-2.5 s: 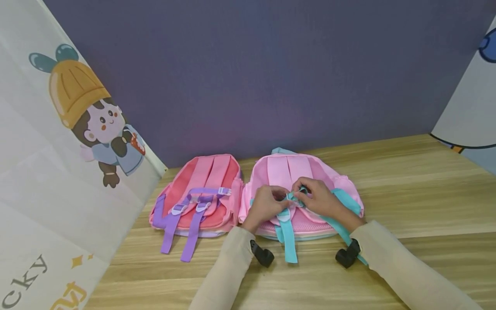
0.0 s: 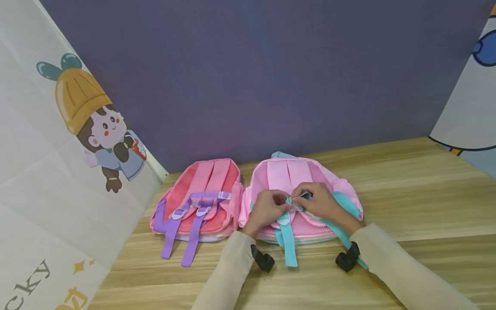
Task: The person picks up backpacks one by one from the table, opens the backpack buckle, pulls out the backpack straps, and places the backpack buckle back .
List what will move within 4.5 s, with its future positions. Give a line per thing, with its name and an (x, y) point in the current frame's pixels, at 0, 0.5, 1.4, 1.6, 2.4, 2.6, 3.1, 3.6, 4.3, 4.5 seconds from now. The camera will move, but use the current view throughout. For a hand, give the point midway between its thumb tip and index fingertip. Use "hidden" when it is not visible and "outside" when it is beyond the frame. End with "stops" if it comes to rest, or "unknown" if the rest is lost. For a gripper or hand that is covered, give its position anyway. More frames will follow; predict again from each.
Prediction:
teal backpack chest strap with buckle: (295, 199) (295, 198) (296, 199) (296, 198) (296, 199) (297, 198) (300, 198) (305, 197) (311, 190) (313, 192)
right hand: (296, 200) (297, 199) (299, 195) (299, 195) (299, 195) (300, 193) (305, 185) (314, 176) (332, 178) (338, 183)

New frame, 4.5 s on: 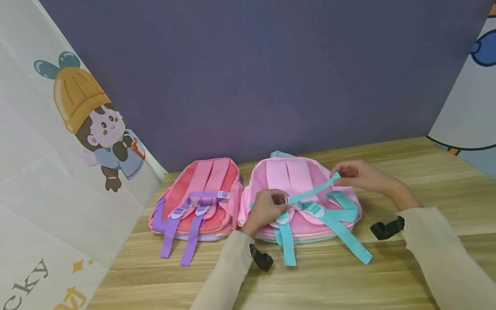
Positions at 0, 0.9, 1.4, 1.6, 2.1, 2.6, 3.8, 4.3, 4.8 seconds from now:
teal backpack chest strap with buckle: (312, 191) (310, 198) (304, 198) (300, 199) (300, 198) (300, 200) (301, 199) stops
right hand: (337, 182) (336, 183) (312, 191) (304, 195) (296, 202) (299, 204) (300, 203) (300, 201) (306, 201)

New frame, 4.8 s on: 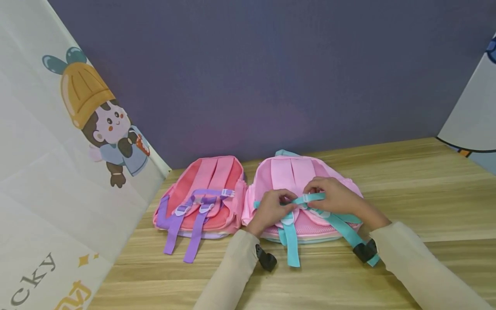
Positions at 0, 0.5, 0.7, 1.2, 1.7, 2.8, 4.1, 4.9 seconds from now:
teal backpack chest strap with buckle: (308, 198) (311, 197) (313, 196) (314, 197) (316, 197) (321, 197) stops
left hand: (300, 204) (300, 204) (300, 204) (300, 204) (300, 204) (301, 204) (299, 204) (287, 192)
right hand: (310, 201) (319, 197) (322, 196) (324, 199) (327, 199) (345, 197) (356, 200) (354, 203)

